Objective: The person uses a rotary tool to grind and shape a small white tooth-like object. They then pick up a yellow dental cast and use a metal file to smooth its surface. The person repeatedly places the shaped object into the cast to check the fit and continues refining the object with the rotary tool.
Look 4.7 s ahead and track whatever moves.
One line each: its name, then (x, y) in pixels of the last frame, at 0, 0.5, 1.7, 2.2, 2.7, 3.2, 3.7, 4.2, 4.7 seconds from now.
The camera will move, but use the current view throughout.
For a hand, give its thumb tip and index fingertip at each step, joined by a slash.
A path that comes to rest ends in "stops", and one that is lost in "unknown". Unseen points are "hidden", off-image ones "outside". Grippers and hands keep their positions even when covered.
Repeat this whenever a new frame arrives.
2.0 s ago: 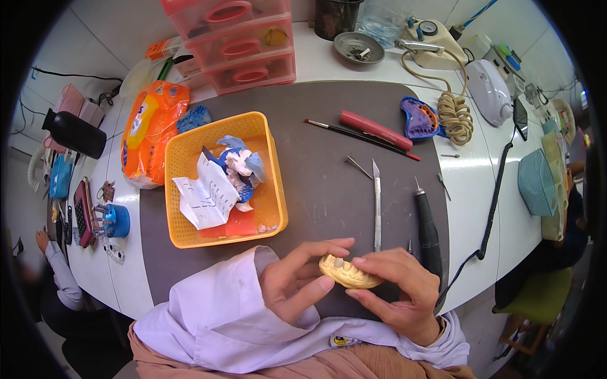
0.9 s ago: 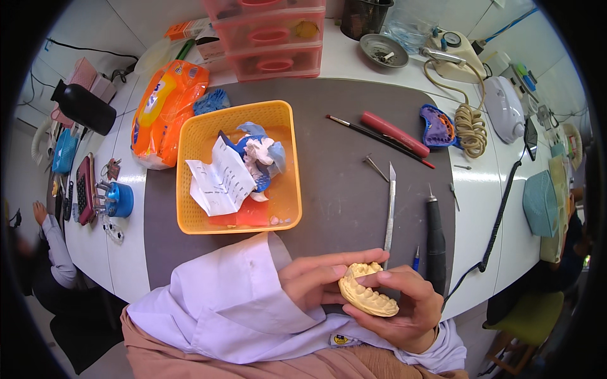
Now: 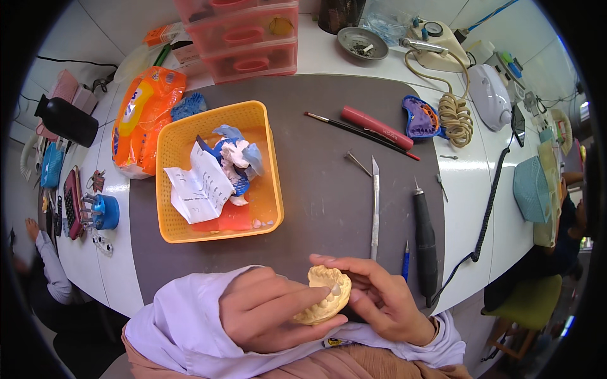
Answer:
yellow dental cast: (325, 295) (314, 308) (313, 315) (340, 292) (359, 293) (359, 296) (355, 277) (339, 254) (344, 289)
small white tooth crown: (336, 289) hidden hidden (352, 287) (343, 281) (344, 287) (353, 278) (337, 248) (350, 296)
left hand: (330, 321)/(326, 291) (332, 334)/(323, 297) (336, 339)/(325, 301) (325, 304)/(341, 269) (333, 278)/(356, 259) (334, 275)/(359, 261) (342, 297)/(350, 230) (328, 272)/(341, 237) (336, 306)/(352, 265)
right hand: (343, 299)/(330, 262) (328, 312)/(313, 268) (326, 320)/(307, 278) (337, 316)/(359, 281) (330, 318)/(363, 289) (328, 324)/(362, 288) (341, 309)/(370, 278) (349, 306)/(346, 284) (380, 214)/(393, 189)

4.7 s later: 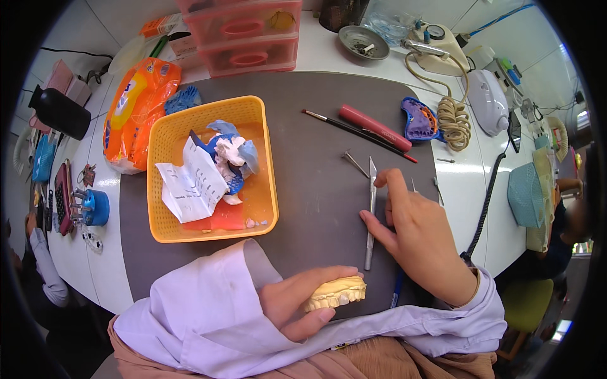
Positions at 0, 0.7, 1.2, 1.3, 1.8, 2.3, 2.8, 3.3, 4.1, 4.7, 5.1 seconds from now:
yellow dental cast: (336, 293) (327, 275) (323, 278) (322, 279) (322, 280) (321, 282) (322, 284) (322, 284) (321, 283) (321, 282) (323, 278)
silver craft knife: (372, 214) (448, 207) (383, 261) (381, 264) (374, 268) (374, 269) (375, 270) (374, 268) (376, 270) (375, 265) (376, 270)
small white tooth crown: (342, 299) (326, 274) (326, 279) (325, 280) (327, 280) (328, 282) (328, 283) (328, 282) stops
left hand: (328, 310)/(344, 268) (313, 284)/(334, 264) (314, 277)/(329, 272) (313, 277)/(329, 273) (313, 278)/(328, 274) (310, 281)/(331, 273) (311, 279)/(331, 278) (309, 280)/(333, 271) (311, 275)/(332, 277) (308, 278)/(335, 270) (311, 271)/(335, 273)
right hand: (373, 217)/(386, 191) (471, 233)/(451, 213) (373, 275)/(372, 254) (373, 278)/(369, 258) (370, 285)/(366, 272) (373, 280)/(363, 270) (374, 284)/(364, 271) (374, 279)/(363, 267) (375, 282)/(364, 270) (375, 275)/(366, 262) (371, 281)/(363, 266)

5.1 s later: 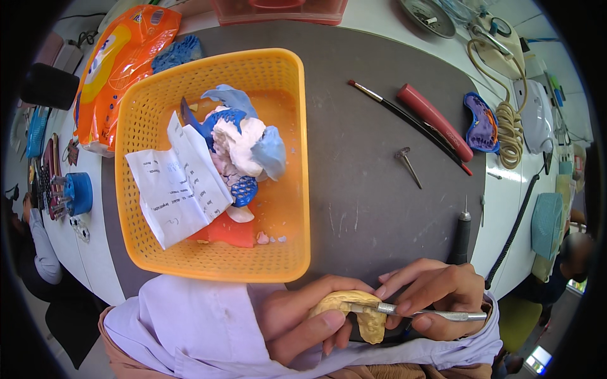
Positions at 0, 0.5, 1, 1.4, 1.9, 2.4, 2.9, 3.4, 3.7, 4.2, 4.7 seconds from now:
yellow dental cast: (351, 309) (351, 309) (352, 310) (352, 312) (350, 311) (350, 304) (353, 306) (347, 293) (340, 282) (347, 295) (351, 296)
silver craft knife: (416, 313) (414, 315) (415, 315) (414, 317) (418, 317) (456, 259) (438, 234) stops
small white tooth crown: (357, 309) (357, 309) (359, 310) (357, 312) (358, 313) (359, 315) (360, 326) (375, 323) (385, 321) (402, 317) (370, 354)
left hand: (344, 311)/(362, 296) (346, 310)/(362, 294) (346, 311)/(363, 297) (347, 313)/(363, 298) (351, 319)/(366, 296) (351, 329)/(370, 283) (346, 338)/(373, 285) (351, 318)/(364, 281) (346, 309)/(350, 277) (365, 327)/(370, 307) (358, 352)/(363, 335)
right hand: (408, 324)/(404, 308) (403, 329)/(403, 314) (406, 329)/(403, 314) (405, 331)/(405, 317) (414, 328)/(409, 313) (441, 272)/(453, 257) (458, 259)/(464, 235) (372, 309)/(380, 305) (373, 303)/(382, 302) (402, 318)/(416, 323) (379, 363)/(394, 370)

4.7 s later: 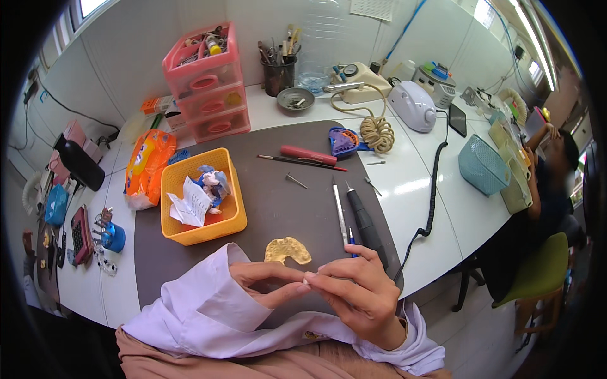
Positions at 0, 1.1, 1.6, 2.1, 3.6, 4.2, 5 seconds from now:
black rotary handpiece: (367, 230) (438, 253) (422, 329) (371, 347) stops
small white tooth crown: (306, 281) (325, 308) (328, 324) (322, 324) stops
left hand: (301, 287)/(304, 278) (318, 310)/(320, 310) (325, 327)/(330, 322) (316, 326)/(323, 320) (316, 327)/(328, 313) (316, 328)/(328, 314) unknown
right hand: (320, 291)/(317, 274) (410, 245)/(435, 229) (418, 340)/(423, 308) (339, 352)/(357, 325) (334, 345)/(353, 322) (333, 346)/(351, 326) (335, 346)/(348, 329)

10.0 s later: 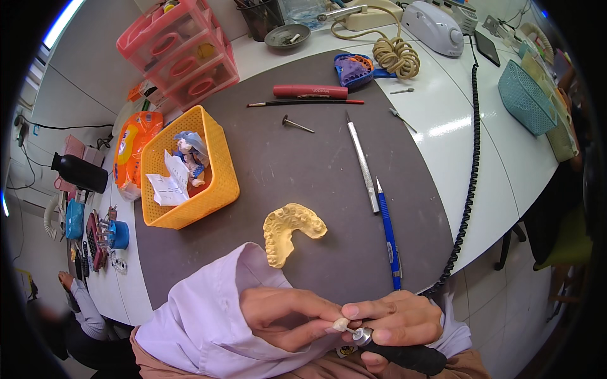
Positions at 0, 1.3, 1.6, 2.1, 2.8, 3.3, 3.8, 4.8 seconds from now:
black rotary handpiece: (402, 353) (403, 355) (405, 354) (404, 354) (393, 354) stops

